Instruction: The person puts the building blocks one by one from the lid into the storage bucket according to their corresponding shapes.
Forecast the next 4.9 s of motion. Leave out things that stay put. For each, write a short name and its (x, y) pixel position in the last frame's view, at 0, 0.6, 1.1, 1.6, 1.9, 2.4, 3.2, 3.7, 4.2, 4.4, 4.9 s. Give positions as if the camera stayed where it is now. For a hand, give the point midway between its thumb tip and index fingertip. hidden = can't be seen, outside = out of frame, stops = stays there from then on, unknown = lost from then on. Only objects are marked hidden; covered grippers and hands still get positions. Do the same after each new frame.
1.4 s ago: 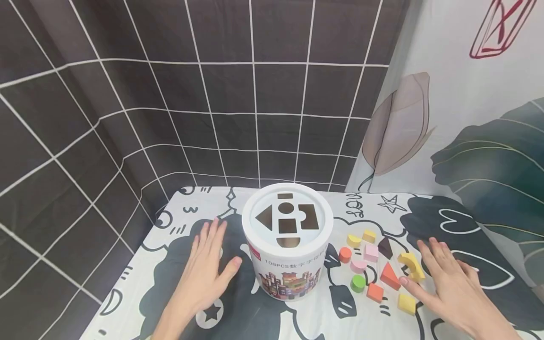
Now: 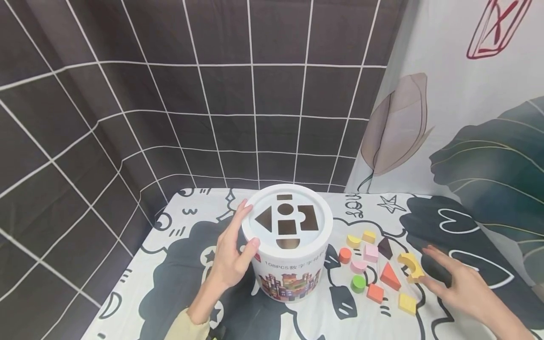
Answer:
yellow arch block: (411, 267) (411, 267) (411, 267) (411, 267) (411, 267) (412, 267) (412, 267) (414, 262) (409, 250) (405, 245) (395, 233)
right hand: (427, 266) (429, 267) (421, 268) (419, 270) (418, 269) (418, 269) (419, 269) (423, 264) (416, 253) (412, 247) (402, 233)

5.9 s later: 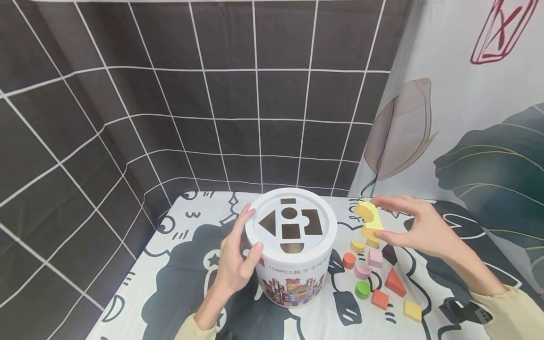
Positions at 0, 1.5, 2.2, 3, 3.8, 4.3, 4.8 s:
yellow arch block: (371, 219) (320, 212) (314, 216) hidden hidden hidden hidden
right hand: (379, 219) (329, 212) (321, 215) (360, 209) (397, 229) (405, 237) (406, 242)

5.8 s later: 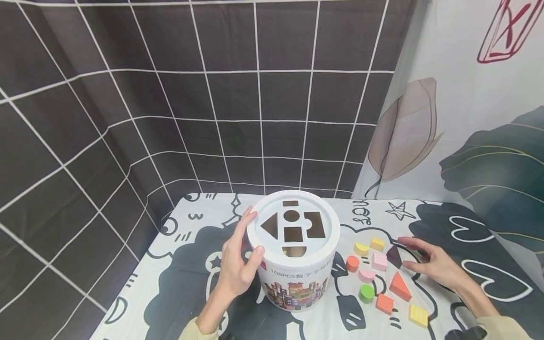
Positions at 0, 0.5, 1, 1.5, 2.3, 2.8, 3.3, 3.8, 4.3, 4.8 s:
dark purple triangular block: (394, 256) (394, 256) (394, 256) (394, 256) (398, 251) (399, 245) (397, 241) (390, 233) (380, 226) (371, 219)
right hand: (404, 253) (400, 253) (399, 254) (399, 255) (406, 249) (407, 243) (406, 238) (399, 230) (391, 224) (381, 216)

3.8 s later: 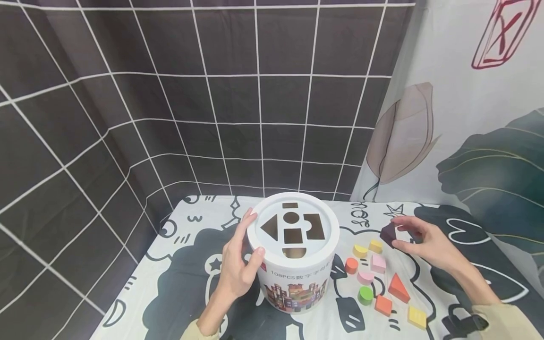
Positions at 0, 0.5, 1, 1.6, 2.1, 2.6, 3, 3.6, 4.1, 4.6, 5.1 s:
dark purple triangular block: (388, 234) (379, 227) (369, 220) (358, 212) (343, 210) (324, 209) (306, 213) (282, 218) (272, 220) hidden hidden
right hand: (398, 232) (390, 226) (380, 217) (368, 209) (353, 207) (333, 207) (314, 211) (290, 218) (280, 220) (280, 224) (341, 207)

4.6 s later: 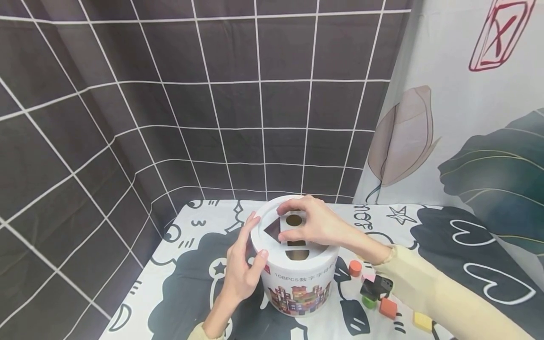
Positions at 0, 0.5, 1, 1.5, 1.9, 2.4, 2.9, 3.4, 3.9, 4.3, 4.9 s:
yellow square block: (422, 322) (422, 322) (422, 322) (422, 322) (422, 322) (422, 322) (422, 322) (422, 322) (422, 318) (423, 313) (415, 294)
right hand: (283, 225) (343, 208) (389, 240) (416, 275) (424, 296) (429, 311) (426, 316) (425, 320) (426, 323) (427, 318) (422, 299)

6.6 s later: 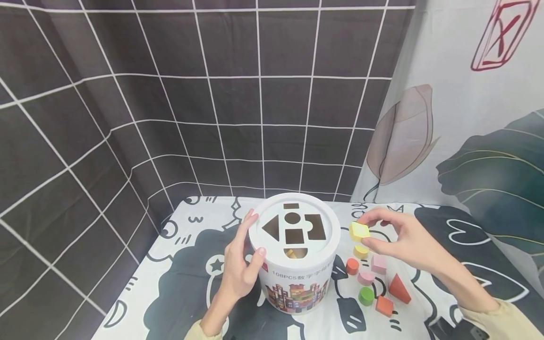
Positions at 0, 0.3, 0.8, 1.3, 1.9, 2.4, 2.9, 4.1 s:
yellow square block: (360, 231) (343, 228) (321, 225) (302, 229) (294, 231) hidden hidden hidden
right hand: (365, 235) (348, 232) (328, 229) (308, 233) (300, 235) (329, 224) (379, 241) (410, 276)

